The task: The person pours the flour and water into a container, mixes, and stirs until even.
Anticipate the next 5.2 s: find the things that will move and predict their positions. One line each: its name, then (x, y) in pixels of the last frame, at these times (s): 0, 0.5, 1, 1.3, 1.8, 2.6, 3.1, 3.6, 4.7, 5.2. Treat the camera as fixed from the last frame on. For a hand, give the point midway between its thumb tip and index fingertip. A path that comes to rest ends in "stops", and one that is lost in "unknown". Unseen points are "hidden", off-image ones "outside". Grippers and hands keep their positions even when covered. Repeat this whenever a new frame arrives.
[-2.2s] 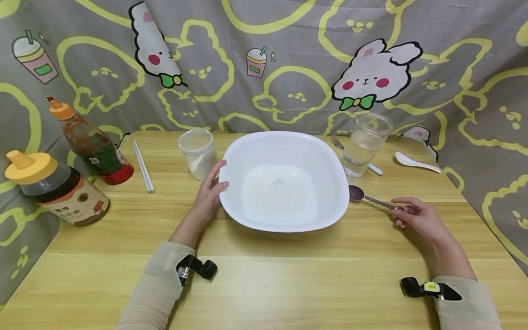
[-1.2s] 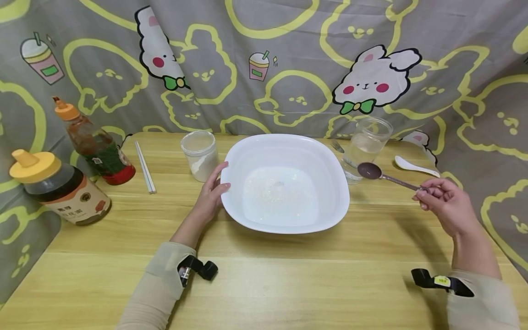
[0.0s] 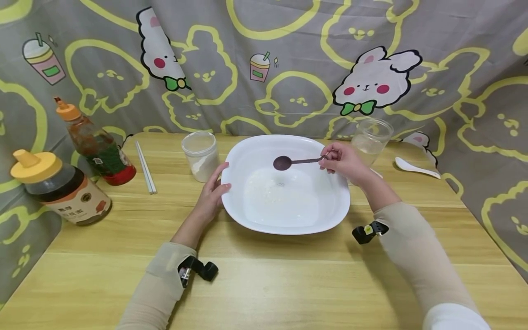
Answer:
brown long-handled spoon: (302, 161) (288, 166) (283, 169) (278, 179) (291, 172) (304, 175) (281, 171) (297, 194) (296, 197) (294, 172)
right hand: (322, 159) (303, 163) (295, 168) (293, 176) (303, 172) (318, 173) (294, 173) (314, 187) (313, 190) (308, 173)

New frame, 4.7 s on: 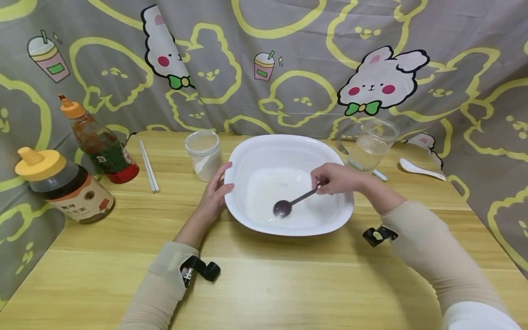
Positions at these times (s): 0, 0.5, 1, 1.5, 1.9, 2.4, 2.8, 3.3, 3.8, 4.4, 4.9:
brown long-handled spoon: (299, 198) (297, 173) (302, 177) (297, 180) (291, 177) (306, 194) (298, 175) (308, 182) (291, 192) (296, 173) (296, 202)
right hand: (317, 191) (312, 174) (318, 176) (313, 179) (307, 178) (323, 186) (314, 176) (326, 179) (311, 189) (311, 175) (315, 195)

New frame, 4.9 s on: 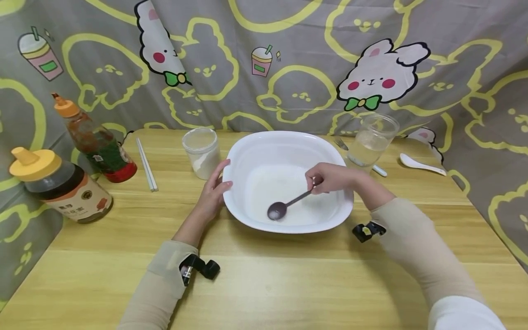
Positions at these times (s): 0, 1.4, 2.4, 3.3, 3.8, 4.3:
brown long-handled spoon: (295, 200) (299, 199) (290, 167) (328, 176) (286, 167) (273, 192)
right hand: (314, 192) (318, 191) (306, 170) (345, 170) (301, 170) (288, 194)

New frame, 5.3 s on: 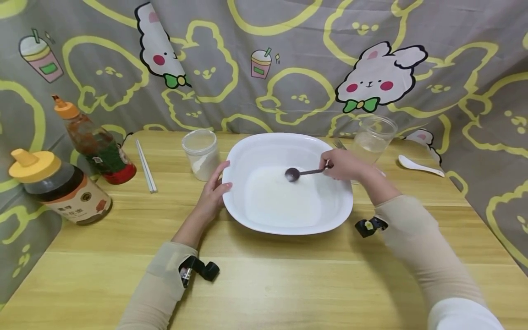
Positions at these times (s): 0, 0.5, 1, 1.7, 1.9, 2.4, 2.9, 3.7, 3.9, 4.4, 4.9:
brown long-handled spoon: (309, 172) (294, 191) (293, 176) (320, 182) (302, 176) (315, 200) (314, 164) (306, 201) (319, 180) (288, 179) (311, 188)
right hand: (325, 173) (313, 188) (310, 178) (337, 176) (320, 176) (334, 189) (329, 164) (323, 191) (335, 177) (306, 178) (328, 185)

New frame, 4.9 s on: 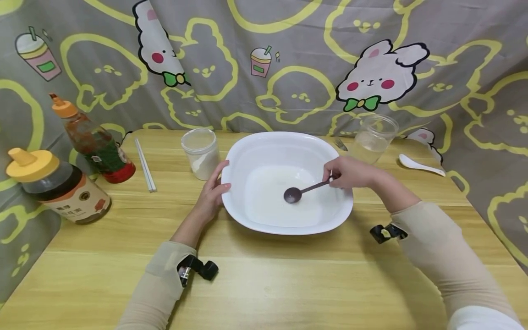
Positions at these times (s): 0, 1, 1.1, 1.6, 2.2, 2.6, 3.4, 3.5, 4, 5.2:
brown long-handled spoon: (311, 188) (321, 185) (318, 177) (290, 189) (287, 178) (309, 204) (310, 167) (301, 167) (300, 198) (298, 180)
right hand: (328, 185) (339, 180) (336, 174) (311, 185) (304, 180) (329, 194) (326, 165) (317, 167) (320, 190) (317, 176)

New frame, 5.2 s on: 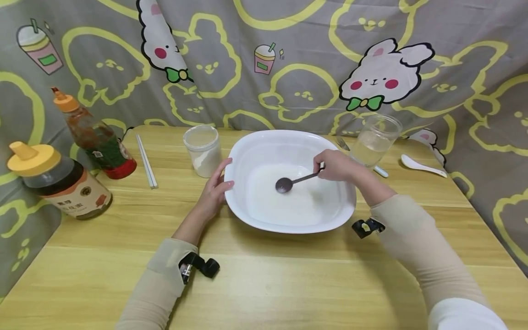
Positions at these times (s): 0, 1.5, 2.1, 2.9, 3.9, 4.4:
brown long-handled spoon: (301, 179) (309, 179) (306, 181) (309, 194) (297, 194) (297, 198)
right hand: (320, 175) (327, 178) (326, 181) (327, 187) (319, 188) (319, 193)

